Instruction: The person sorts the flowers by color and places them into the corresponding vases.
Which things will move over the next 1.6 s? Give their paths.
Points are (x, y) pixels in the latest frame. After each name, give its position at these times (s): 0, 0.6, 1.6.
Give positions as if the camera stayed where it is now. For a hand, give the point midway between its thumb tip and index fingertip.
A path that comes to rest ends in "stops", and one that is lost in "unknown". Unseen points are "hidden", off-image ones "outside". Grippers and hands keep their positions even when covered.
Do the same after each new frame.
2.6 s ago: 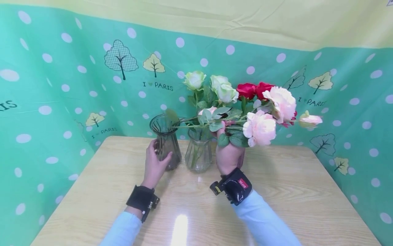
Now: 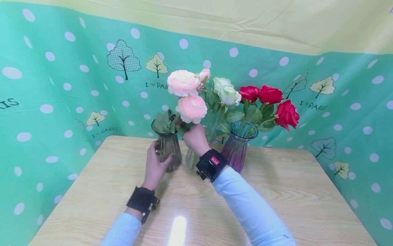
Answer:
pink artificial flower stem with two blooms and a bud: (185, 103) (184, 102) (164, 107)
right hand: (176, 125) (180, 120) (168, 127)

